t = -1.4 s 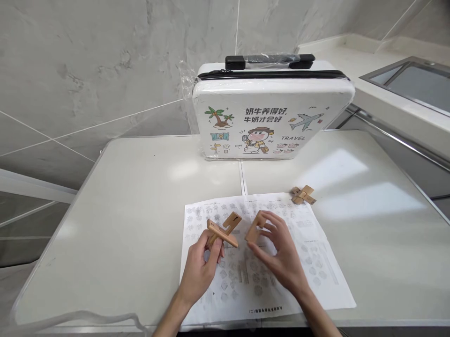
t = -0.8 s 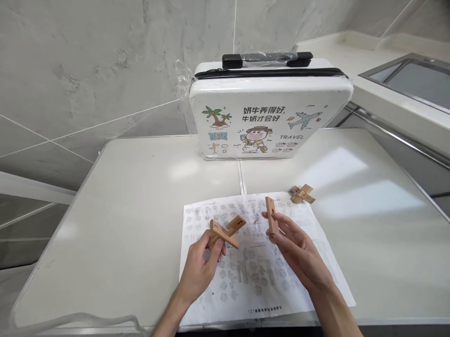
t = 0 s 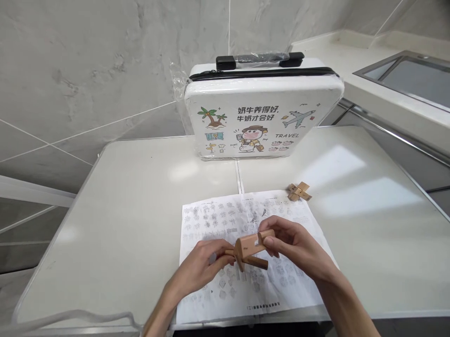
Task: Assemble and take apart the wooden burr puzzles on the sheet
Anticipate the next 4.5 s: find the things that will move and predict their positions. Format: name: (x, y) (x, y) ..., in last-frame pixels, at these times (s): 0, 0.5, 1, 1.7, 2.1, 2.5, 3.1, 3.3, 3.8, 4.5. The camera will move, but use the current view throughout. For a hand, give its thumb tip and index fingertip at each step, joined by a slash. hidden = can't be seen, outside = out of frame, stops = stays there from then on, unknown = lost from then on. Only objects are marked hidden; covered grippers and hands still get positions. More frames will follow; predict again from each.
dark wooden notched slat: (255, 243) (239, 261) (245, 265) (241, 266) (241, 268) (238, 265) (236, 264) (237, 268) (239, 246) (276, 193)
dark wooden notched slat: (249, 259) (253, 263) (254, 266) (251, 265) (253, 267) (250, 265) (248, 262) (246, 265) (242, 238) (277, 192)
dark wooden slat with hole: (239, 255) (240, 255) (245, 259) (243, 257) (245, 258) (243, 255) (243, 252) (245, 257) (246, 255) (278, 189)
left hand: (232, 255)/(239, 261) (231, 258)/(234, 266) (236, 258)/(236, 264) (232, 255)/(236, 261) (233, 257)/(236, 263) (232, 254)/(232, 260) (230, 248)/(230, 251) (231, 250)/(229, 253) (219, 225)/(223, 228) (201, 209)/(204, 212)
right hand: (261, 239)/(259, 238) (238, 238)/(240, 244) (239, 254)/(241, 250) (241, 246)/(240, 246) (242, 249)/(240, 250) (240, 249)/(238, 249) (238, 244)/(239, 245) (242, 251)/(240, 252) (248, 234)/(247, 239) (278, 197)/(273, 199)

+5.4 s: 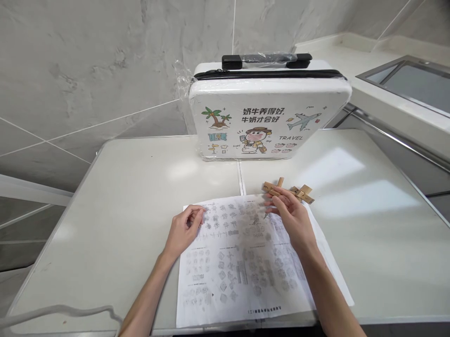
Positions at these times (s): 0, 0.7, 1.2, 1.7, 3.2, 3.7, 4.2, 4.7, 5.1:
light wooden notched block: (302, 194) (302, 194) (302, 194) (302, 194) (302, 194) (302, 194) (301, 195) (287, 214) (241, 241)
light wooden notched block: (302, 194) (302, 194) (302, 194) (302, 194) (302, 194) (302, 194) (301, 195) (287, 214) (240, 240)
light wooden notched block: (304, 195) (304, 195) (304, 195) (304, 195) (304, 195) (304, 195) (302, 195) (287, 215) (242, 241)
left hand: (204, 211)/(206, 215) (204, 211)/(206, 214) (204, 210)/(206, 214) (205, 211)/(207, 213) (205, 210)/(206, 213) (204, 210)/(206, 213) (204, 210)/(206, 213) (216, 219)/(217, 218) (247, 265)/(248, 232)
right hand: (274, 195)/(272, 188) (275, 213)/(271, 214) (269, 224)/(265, 225) (268, 224)/(264, 225) (269, 224)/(265, 224) (306, 205)/(312, 200) (302, 201)/(304, 195) (298, 224)/(291, 224) (254, 248)/(247, 250)

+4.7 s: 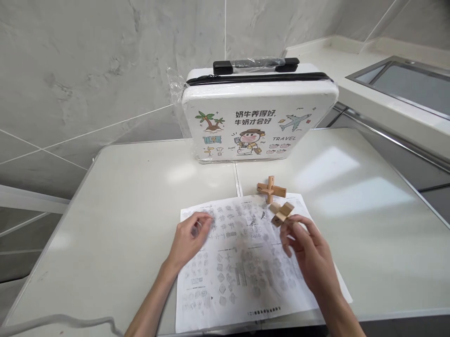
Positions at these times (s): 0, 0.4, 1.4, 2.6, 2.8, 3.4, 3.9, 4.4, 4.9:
light wooden notched block: (281, 214) (235, 243) (242, 251) (224, 234) stops
light wooden notched block: (281, 214) (235, 242) (240, 248) (234, 238) (232, 239) (207, 231) (210, 235) (214, 237) (216, 238)
light wooden notched block: (282, 215) (237, 243) (244, 249) (244, 240) (242, 240) (234, 235) (233, 232) (229, 234) (229, 232)
left hand: (213, 221)/(214, 221) (243, 266)/(244, 234) (255, 273)/(242, 239) (230, 248)/(220, 220) (234, 254)/(228, 233) (210, 237)/(208, 242) (213, 242)/(207, 245) (224, 251)/(216, 232) (232, 245)/(224, 219)
right hand: (294, 224)/(287, 224) (250, 250)/(244, 251) (249, 255)/(243, 252) (250, 247)/(245, 243) (248, 247)/(243, 243) (240, 244)/(239, 245) (237, 240)/(241, 244) (235, 243)/(235, 240) (251, 249)/(245, 242)

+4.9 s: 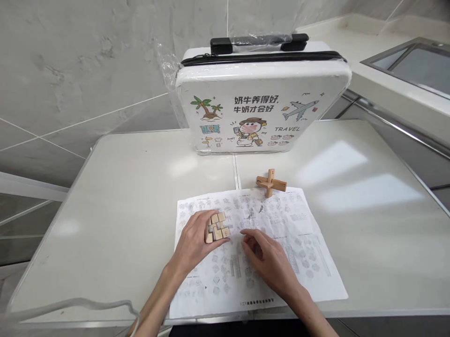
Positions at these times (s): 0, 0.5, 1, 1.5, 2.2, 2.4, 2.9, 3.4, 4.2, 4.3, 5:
dark wooden notched slat: (271, 183) (271, 183) (271, 183) (271, 183) (266, 185) (251, 201) (236, 219) (237, 221) (240, 227) (227, 215) (204, 200)
dark wooden notched slat: (271, 183) (271, 183) (271, 183) (271, 183) (265, 183) (247, 196) (233, 214) (231, 216) (227, 223) (239, 221) (237, 208)
dark wooden slat with hole: (269, 183) (269, 183) (269, 183) (269, 183) (265, 178) (249, 190) (236, 210) (238, 214) (237, 219) (238, 218) (243, 208)
light wooden notched block: (217, 227) (187, 206) (185, 203) (186, 206) stops
light wooden notched block: (210, 230) (180, 210) stops
light wooden notched block: (224, 225) (195, 203) (192, 201) (192, 204) stops
left hand: (227, 238)/(219, 212) (198, 212)/(187, 195) (200, 211)/(184, 191) (205, 211)/(189, 189) (239, 218)/(238, 208) (243, 226)/(231, 194) (242, 236)/(233, 198) (244, 238)/(235, 201) (242, 247)/(229, 197) (232, 232)/(215, 188) (211, 209)/(199, 187)
right hand: (245, 242)/(240, 236) (245, 242)/(241, 239) (245, 243)/(241, 240) (253, 228)/(250, 228) (274, 184)/(273, 189) (261, 197)/(257, 199) (247, 216)/(243, 216) (247, 220)/(243, 219) (243, 226)/(241, 228) (244, 224)/(242, 225) (250, 214)/(250, 216)

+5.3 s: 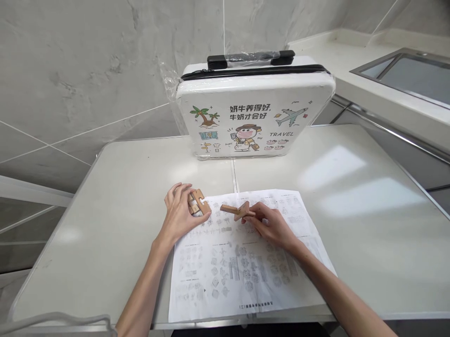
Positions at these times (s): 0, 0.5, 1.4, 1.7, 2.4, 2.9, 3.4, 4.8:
dark wooden notched slat: (235, 211) (237, 208) (236, 218) (237, 217) (236, 216) (220, 208) (214, 200) (208, 199)
dark wooden slat with hole: (241, 211) (245, 210) (247, 227) (250, 226) (252, 226) (251, 215) (227, 197) (217, 196)
left hand: (209, 212)/(197, 193) (225, 212)/(222, 198) (230, 212)/(234, 220) (229, 211)/(233, 221) (228, 210)/(235, 218) (214, 198)/(212, 210) (211, 187)/(208, 198) (175, 185)/(178, 189)
right hand: (248, 217)/(248, 219) (248, 216)/(252, 220) (253, 234)/(249, 217) (254, 230)/(253, 218) (254, 227)/(254, 219) (251, 214)/(248, 213) (227, 197)/(231, 202) (230, 198)/(227, 197)

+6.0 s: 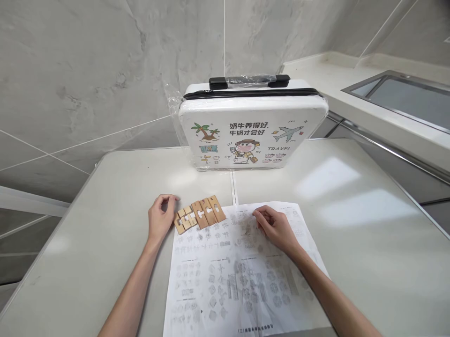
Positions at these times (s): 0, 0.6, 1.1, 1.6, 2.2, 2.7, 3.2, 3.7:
light wooden notched block: (185, 219) (185, 219) (185, 219) (185, 218) (185, 219) (235, 253) (246, 258) (244, 257)
light wooden notched block: (179, 223) (179, 223) (179, 223) (177, 222) (178, 223) (228, 256) (239, 261) (233, 260)
light wooden notched block: (191, 216) (191, 216) (191, 216) (191, 214) (192, 217) (246, 252) (256, 259) (260, 257)
left hand: (174, 197)/(177, 201) (174, 198)/(177, 202) (172, 199)/(177, 203) (192, 220)/(183, 207) (193, 225)/(182, 209) (244, 267)/(239, 235) (254, 279)/(251, 240) (244, 279)/(233, 243)
right hand: (255, 212)/(255, 220) (255, 212)/(254, 220) (254, 212)/(254, 220) (254, 212)/(254, 221) (254, 212)/(254, 220) (256, 216)/(256, 224) (262, 260)/(256, 257) (257, 273)/(256, 264)

